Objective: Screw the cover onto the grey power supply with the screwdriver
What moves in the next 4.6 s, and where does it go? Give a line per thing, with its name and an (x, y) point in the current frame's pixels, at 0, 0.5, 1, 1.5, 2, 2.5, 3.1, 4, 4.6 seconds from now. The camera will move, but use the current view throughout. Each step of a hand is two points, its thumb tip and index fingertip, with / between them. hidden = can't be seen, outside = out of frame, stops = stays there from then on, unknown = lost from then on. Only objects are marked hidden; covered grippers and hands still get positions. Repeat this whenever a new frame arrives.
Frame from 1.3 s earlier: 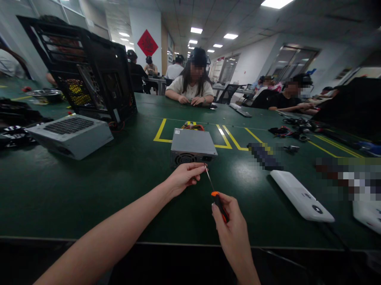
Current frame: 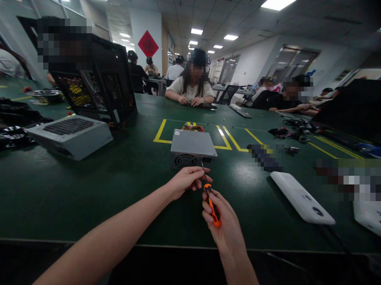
orange and black screwdriver: (210, 193) (208, 191) (207, 190) (205, 186) (206, 188) (199, 187) stops
left hand: (205, 172)/(211, 171) (207, 173)/(210, 170) (207, 173)/(209, 171) (201, 166)/(204, 168) (195, 158)/(200, 151) (189, 155)/(193, 150) (188, 157)/(192, 150) stops
right hand: (211, 192)/(208, 191) (210, 190)/(208, 189) (211, 198)/(209, 187) (204, 222)/(194, 212) (205, 223)/(200, 208) (198, 221)/(195, 204) (192, 226)/(195, 203) (195, 221)/(197, 201) (196, 220)/(191, 199)

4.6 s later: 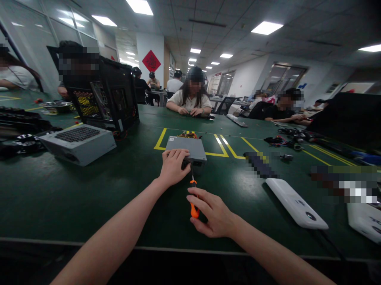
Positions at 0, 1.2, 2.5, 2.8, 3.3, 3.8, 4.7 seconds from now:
right hand: (192, 220)/(188, 200) (187, 220)/(184, 201) (188, 221)/(188, 205) (189, 220)/(184, 202) (188, 220)/(182, 204) (186, 220)/(181, 206) (189, 220)/(184, 201)

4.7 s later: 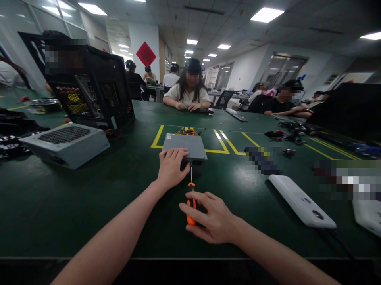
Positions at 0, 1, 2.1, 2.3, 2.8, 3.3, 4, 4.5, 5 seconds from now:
orange and black screwdriver: (191, 191) (191, 191) (193, 191) (194, 190) (192, 191) (199, 187) (205, 189) (193, 193) (192, 192)
right hand: (189, 228)/(183, 207) (187, 230)/(183, 209) (191, 227)/(191, 211) (193, 226)/(191, 207) (192, 227)/(187, 207) (199, 214)/(194, 205) (205, 198)/(208, 197) (193, 191)/(189, 194) (194, 189)/(189, 190)

